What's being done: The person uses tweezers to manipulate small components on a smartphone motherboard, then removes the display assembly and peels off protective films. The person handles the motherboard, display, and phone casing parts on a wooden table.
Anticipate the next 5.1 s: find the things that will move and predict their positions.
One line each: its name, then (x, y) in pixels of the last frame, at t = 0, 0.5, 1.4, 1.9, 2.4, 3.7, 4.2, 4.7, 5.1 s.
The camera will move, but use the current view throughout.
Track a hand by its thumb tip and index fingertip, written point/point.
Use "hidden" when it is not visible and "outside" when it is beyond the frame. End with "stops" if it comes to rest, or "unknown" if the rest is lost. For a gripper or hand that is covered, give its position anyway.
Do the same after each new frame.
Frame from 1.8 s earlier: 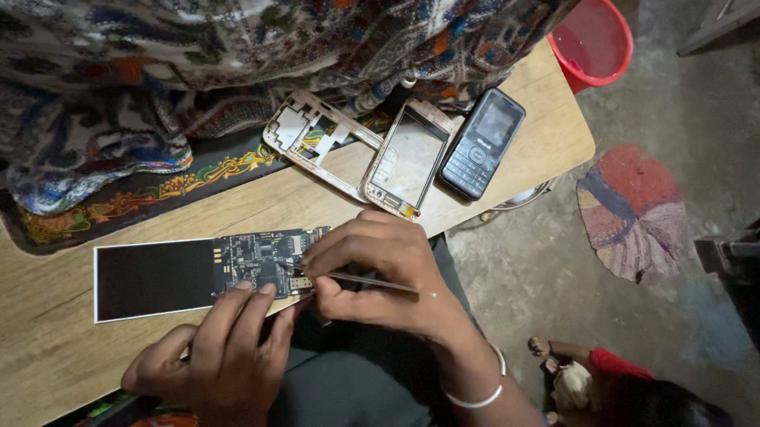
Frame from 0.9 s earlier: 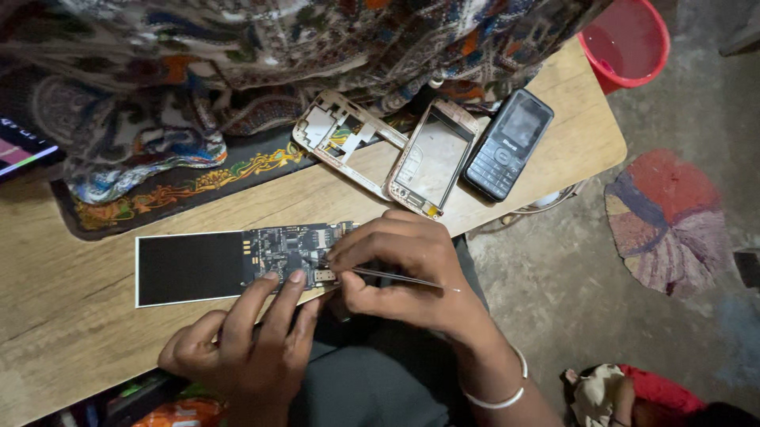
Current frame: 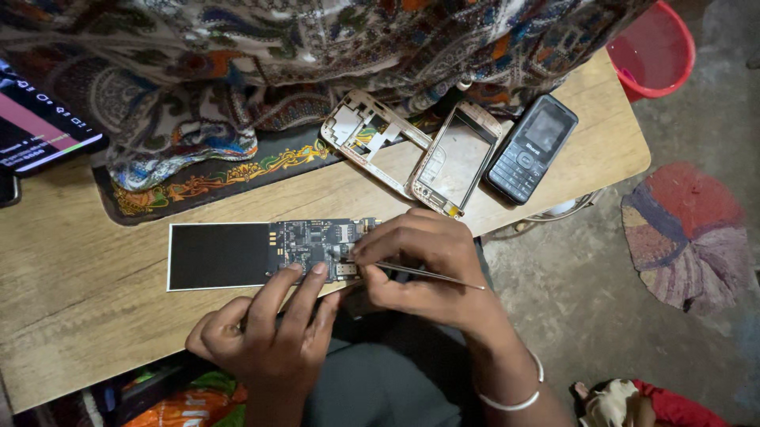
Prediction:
left hand: (334, 289)/(316, 267) (332, 289)/(313, 267) (330, 289)/(315, 270) (331, 289)/(313, 271) (331, 291)/(313, 271) (342, 299)/(309, 279) (342, 301)/(311, 276) (329, 303)/(314, 288) (326, 307)/(308, 282)
right hand: (367, 272)/(370, 258) (368, 270)/(372, 258) (363, 268)/(368, 253) (365, 270)/(369, 259) (364, 269)/(368, 258) (367, 275)/(367, 256) (367, 277)/(369, 261) (375, 288)/(368, 264) (372, 284)/(369, 270)

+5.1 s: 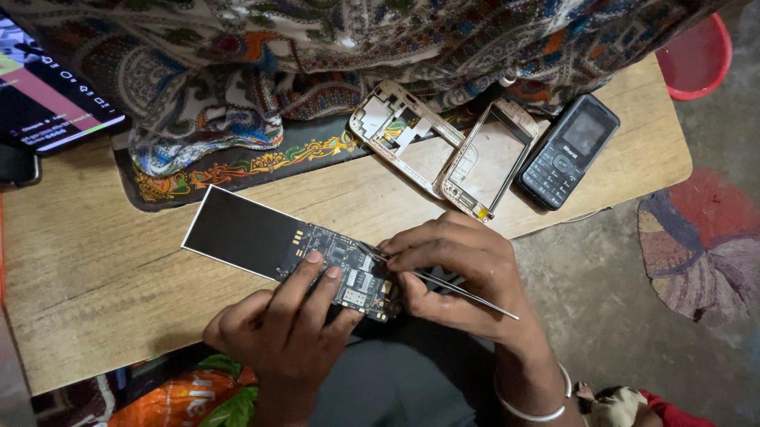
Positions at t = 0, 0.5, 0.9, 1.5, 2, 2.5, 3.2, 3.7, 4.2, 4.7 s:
metal tweezers: (438, 281) (439, 280) (440, 279) (444, 276) (440, 275) (439, 276) (434, 279) (434, 282) (462, 276) (422, 297)
left hand: (350, 302)/(332, 275) (352, 291)/(336, 278) (348, 291)/(337, 278) (346, 306)/(330, 277) (349, 306)/(331, 279) (345, 298)/(329, 276) (342, 300)/(326, 275) (346, 301)/(327, 277) (354, 306)/(332, 279) (379, 318)/(339, 269)
right hand: (400, 282)/(398, 268) (399, 281)/(400, 268) (399, 280)/(400, 267) (403, 284)/(401, 265) (400, 283)/(400, 268) (400, 277)/(400, 259) (403, 288)/(402, 276) (401, 287)/(405, 273) (451, 266)/(426, 250) (392, 297)/(399, 274)

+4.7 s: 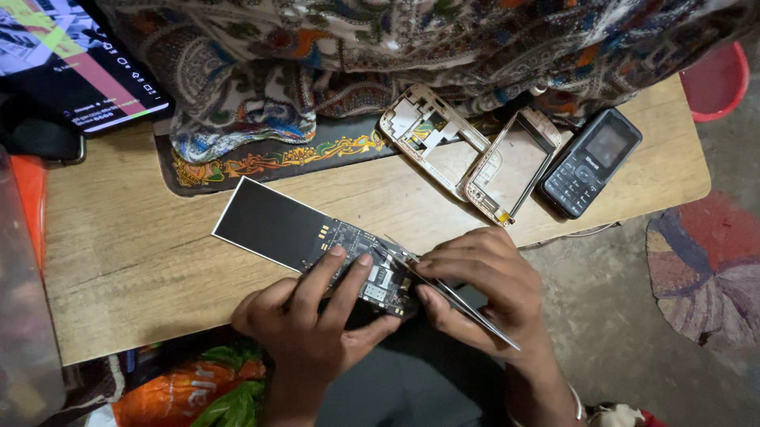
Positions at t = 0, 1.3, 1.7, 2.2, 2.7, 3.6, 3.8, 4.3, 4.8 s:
metal tweezers: (449, 293) (442, 298) (443, 295) (419, 295) (493, 298) (486, 368) (497, 375) (474, 312) (459, 282)
left hand: (403, 312)/(365, 262) (397, 314)/(371, 265) (397, 314)/(370, 266) (404, 302)/(370, 263) (407, 304)/(369, 258) (407, 308)/(370, 256) (410, 303)/(370, 257) (412, 295)/(371, 262) (409, 308)/(372, 263)
right hand: (418, 291)/(427, 269) (421, 299)/(427, 285) (425, 302)/(427, 288) (394, 307)/(405, 293) (498, 302)/(502, 292) (481, 312)/(460, 294) (465, 342)/(449, 315) (429, 278)/(446, 264) (409, 277)/(412, 250)

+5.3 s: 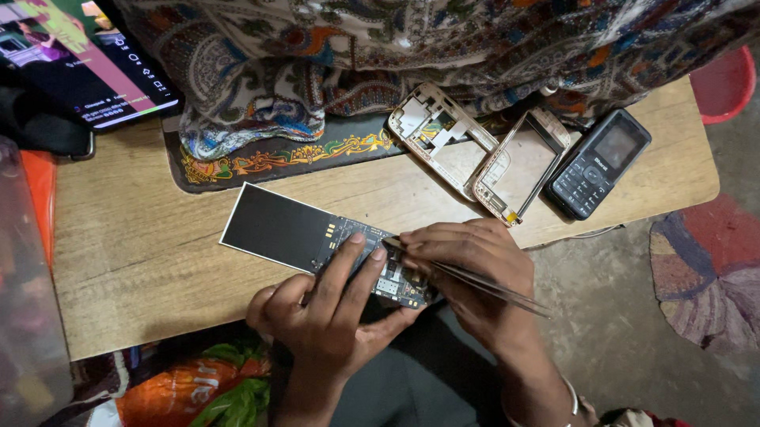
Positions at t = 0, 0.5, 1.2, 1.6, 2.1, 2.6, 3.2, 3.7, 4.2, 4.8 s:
metal tweezers: (465, 276) (461, 281) (461, 287) (460, 284) (464, 263) (467, 269) (469, 268) (457, 239) hidden hidden
right hand: (412, 268)/(420, 250) (408, 267)/(414, 249) (412, 275)/(414, 258) (408, 267)/(411, 253) (412, 225)/(416, 217) (411, 258)/(419, 245) (410, 252)/(423, 238) (419, 241)/(403, 223) (390, 264)/(378, 230) (464, 302)/(456, 259)

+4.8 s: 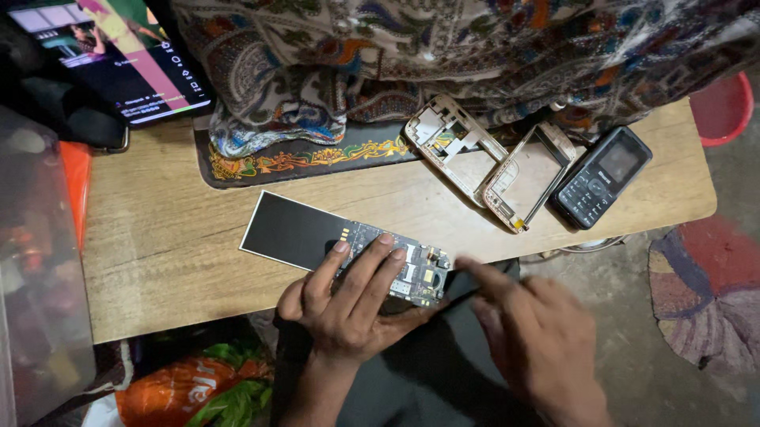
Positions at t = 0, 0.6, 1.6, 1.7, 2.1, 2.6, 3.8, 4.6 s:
metal tweezers: hidden (448, 311) (464, 312) (465, 312) (463, 319) (462, 315) (450, 319) (439, 336)
left hand: (441, 296)/(396, 251) (438, 300)/(394, 251) (474, 400)/(439, 319) (480, 402)/(448, 323) (503, 407)/(473, 346) (524, 403)/(496, 362) (394, 298)/(366, 271) (418, 293)/(388, 245)
right hand: (474, 303)/(468, 261) (417, 330)/(430, 318) (434, 320)/(460, 330) (434, 320)/(461, 332) (431, 322)/(458, 333) (434, 319)/(463, 334) (459, 330)/(457, 331) (448, 344)/(445, 341)

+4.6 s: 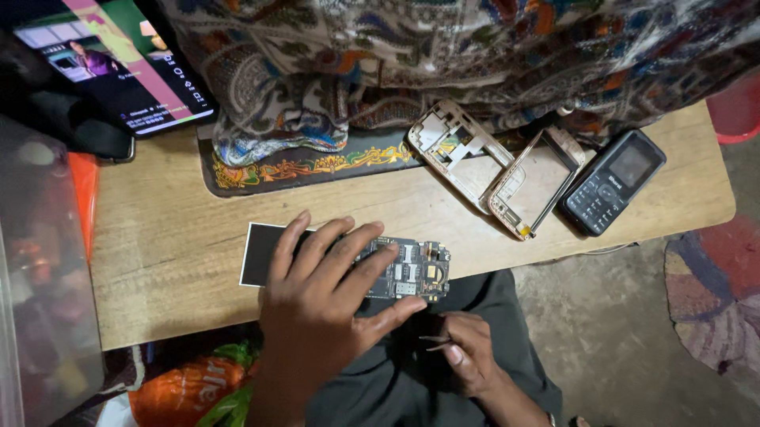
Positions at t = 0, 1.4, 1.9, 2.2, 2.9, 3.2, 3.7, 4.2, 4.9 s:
phone motherboard with attached display: (347, 261) (343, 261) (383, 239) (377, 238) (380, 238) (382, 238) (382, 244) (380, 244) (379, 251)
metal tweezers: (442, 342) (486, 324) (497, 318) (512, 333) (467, 341) (458, 332) (452, 336) (448, 336) (458, 300)
left hand: (418, 301)/(387, 252) (448, 304)/(445, 272) (418, 349)/(421, 339) (390, 332)/(398, 300) (410, 311)/(379, 297) (403, 305)/(380, 289) (399, 311)/(370, 284) (400, 307)/(370, 284) (384, 305)/(358, 274)
right hand: (451, 350)/(449, 346) (470, 340)/(475, 320) (482, 327)/(487, 311) (488, 328)/(500, 316) (438, 332)/(460, 327) (435, 324)/(451, 320) (429, 328)/(445, 328) (422, 341)/(436, 322) (465, 309)/(476, 287)

